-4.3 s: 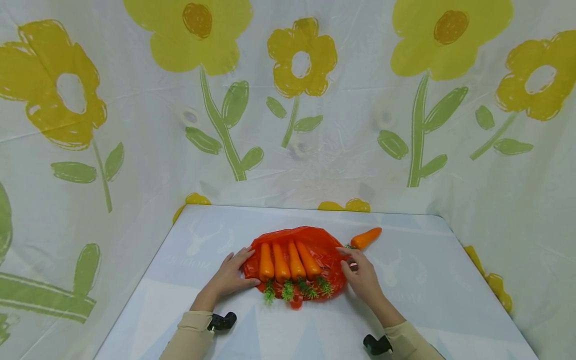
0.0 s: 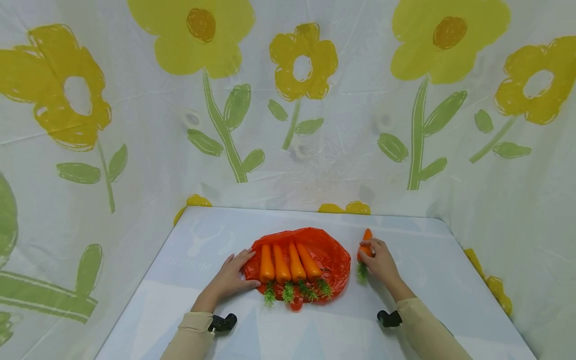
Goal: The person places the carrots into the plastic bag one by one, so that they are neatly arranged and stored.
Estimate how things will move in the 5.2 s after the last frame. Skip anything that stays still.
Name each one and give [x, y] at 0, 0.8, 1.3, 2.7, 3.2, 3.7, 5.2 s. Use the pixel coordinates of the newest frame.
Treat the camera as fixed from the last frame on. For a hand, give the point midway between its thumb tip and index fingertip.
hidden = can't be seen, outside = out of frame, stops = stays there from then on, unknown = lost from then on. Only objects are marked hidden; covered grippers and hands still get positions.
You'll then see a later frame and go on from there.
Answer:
orange carrot with green leaves: [365, 248] [367, 247] [372, 253] [377, 260] [378, 259] [377, 259] [367, 258]
right hand: [360, 249] [363, 250] [369, 257] [374, 265] [375, 265] [375, 263] [365, 264]

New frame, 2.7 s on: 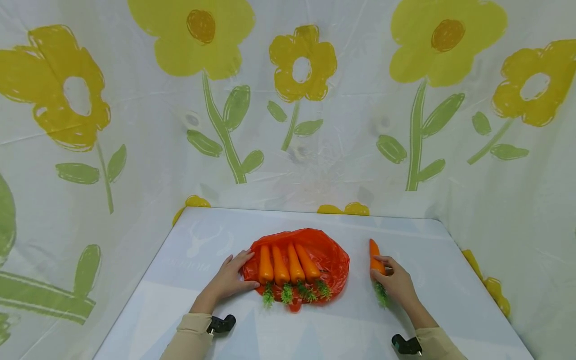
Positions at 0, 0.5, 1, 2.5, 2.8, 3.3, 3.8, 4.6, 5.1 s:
orange carrot with green leaves: [376, 261] [377, 260] [376, 260] [366, 259] [364, 258] [360, 256] [355, 255] [346, 256] [340, 258]
right hand: [373, 266] [374, 266] [374, 265] [364, 265] [363, 264] [358, 263] [354, 265] [345, 265] [340, 267]

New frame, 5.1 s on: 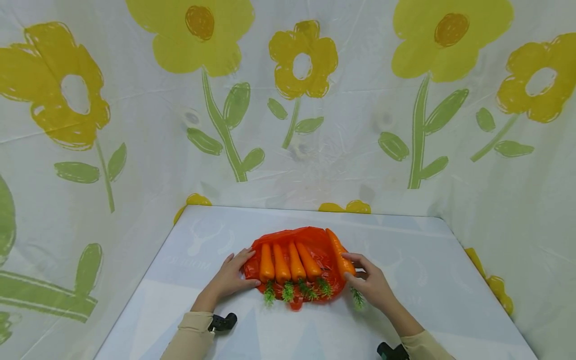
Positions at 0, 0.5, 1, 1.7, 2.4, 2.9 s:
orange carrot with green leaves: [341, 256] [335, 259] [331, 259] [327, 260] stops
right hand: [341, 265] [334, 268] [329, 266] [323, 265] stops

